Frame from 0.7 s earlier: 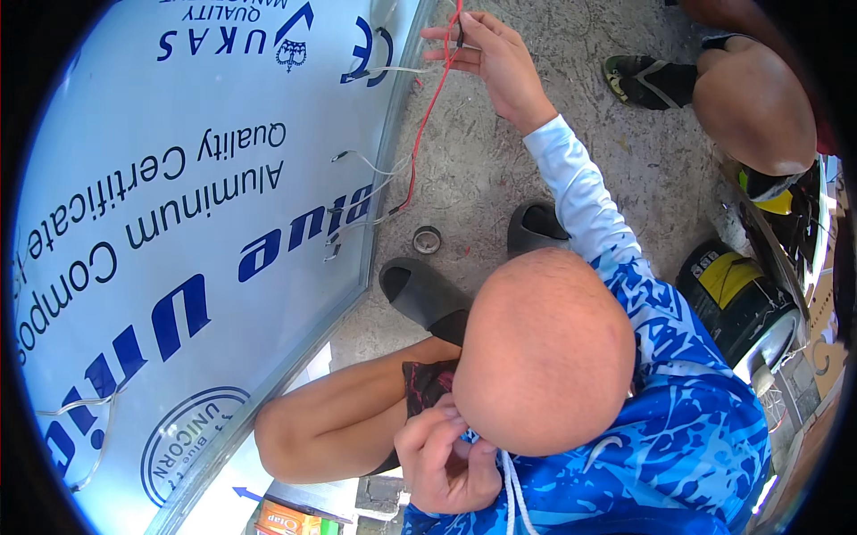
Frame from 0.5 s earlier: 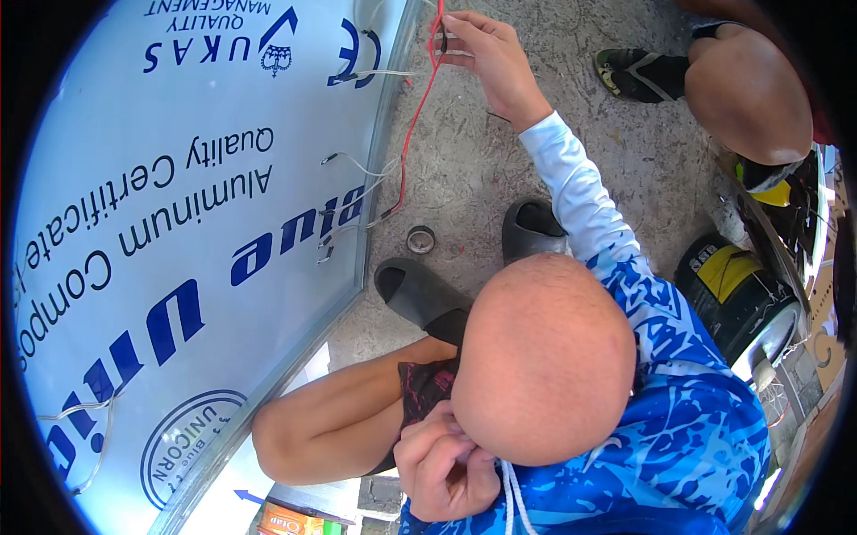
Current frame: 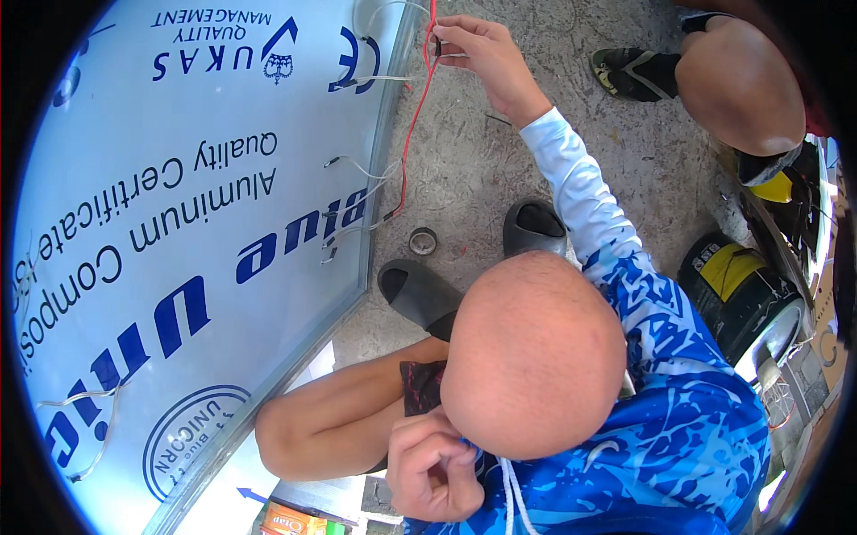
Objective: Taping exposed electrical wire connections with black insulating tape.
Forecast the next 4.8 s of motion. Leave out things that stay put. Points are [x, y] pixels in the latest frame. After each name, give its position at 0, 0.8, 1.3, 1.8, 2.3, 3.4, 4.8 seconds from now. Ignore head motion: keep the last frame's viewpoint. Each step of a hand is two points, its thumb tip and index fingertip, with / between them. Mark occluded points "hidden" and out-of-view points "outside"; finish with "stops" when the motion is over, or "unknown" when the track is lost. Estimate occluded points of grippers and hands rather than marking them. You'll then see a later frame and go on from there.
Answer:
red electrical wire: [428, 80] [421, 83] [408, 122] [409, 126] [410, 126] [404, 63] [415, 94]
strip of black insulating tape: hidden hidden hidden hidden [528, 474] [403, 78] [373, 82]
left hand: [473, 446]/[462, 439] [490, 432]/[462, 423] [532, 431]/[495, 423] [500, 427]/[484, 429] [534, 481]/[514, 491] [377, 75]/[388, 78] [363, 80]/[316, 70]
right hand: [443, 28]/[428, 27] [437, 34]/[426, 27] [435, 27]/[421, 30] [439, 28]/[425, 31] [440, 26]/[428, 32] [421, 61]/[398, 41] [405, 60]/[390, 50]

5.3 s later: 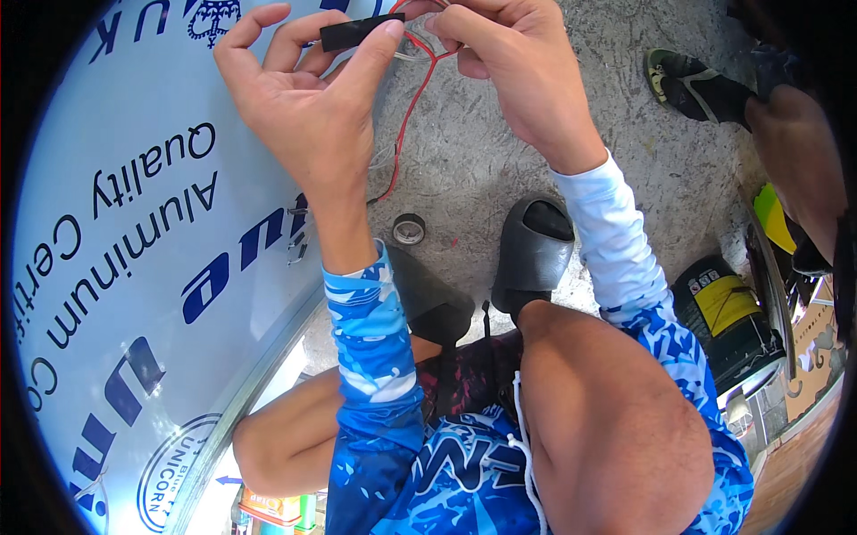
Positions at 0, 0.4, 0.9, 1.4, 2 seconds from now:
red electrical wire: [431, 67] [430, 67] [429, 78] [436, 98] [428, 93]
strip of black insulating tape: [360, 32] [366, 32] [371, 36] [374, 50] [358, 60]
left hand: [396, 31]/[292, 9] [400, 28]/[295, 15] [390, 39]/[299, 19] [383, 53]/[300, 39] [355, 63]/[296, 54]
right hand: [433, 11]/outside [419, 13]/outside [413, 12]/[393, 0] [414, 23]/[393, 18] [390, 37]/[381, 26]

